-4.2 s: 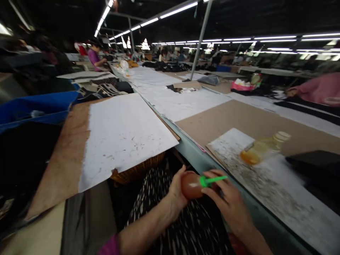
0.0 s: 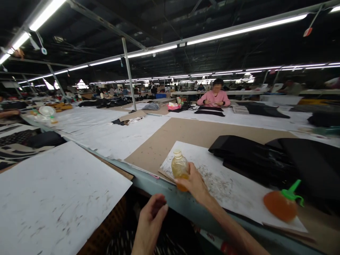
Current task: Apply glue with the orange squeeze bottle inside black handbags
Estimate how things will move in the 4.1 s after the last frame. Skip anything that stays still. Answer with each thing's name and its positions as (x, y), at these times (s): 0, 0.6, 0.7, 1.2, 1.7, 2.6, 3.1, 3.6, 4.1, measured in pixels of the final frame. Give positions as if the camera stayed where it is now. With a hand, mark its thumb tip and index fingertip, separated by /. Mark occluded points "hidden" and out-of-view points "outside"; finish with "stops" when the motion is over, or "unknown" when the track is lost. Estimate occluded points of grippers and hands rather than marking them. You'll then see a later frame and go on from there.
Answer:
clear plastic bottle of amber glue: (181, 171) (165, 189) (163, 190) (154, 203) (152, 207) (153, 214) (153, 205) (155, 201) (148, 207)
left hand: (168, 205)/(165, 199) (163, 206)/(153, 176) (169, 221)/(161, 184) (151, 230)/(149, 201) (152, 233)/(146, 202) (143, 234)/(151, 209) (154, 227)/(140, 204) (150, 223)/(143, 204) (148, 229)/(142, 207)
right hand: (178, 179)/(184, 169) (163, 199)/(165, 183) (161, 203)/(160, 187) (166, 191)/(163, 186) (158, 171)/(167, 178) (160, 171)/(166, 179) (160, 171)/(166, 179) (157, 172)/(166, 183) (141, 222)/(143, 197)

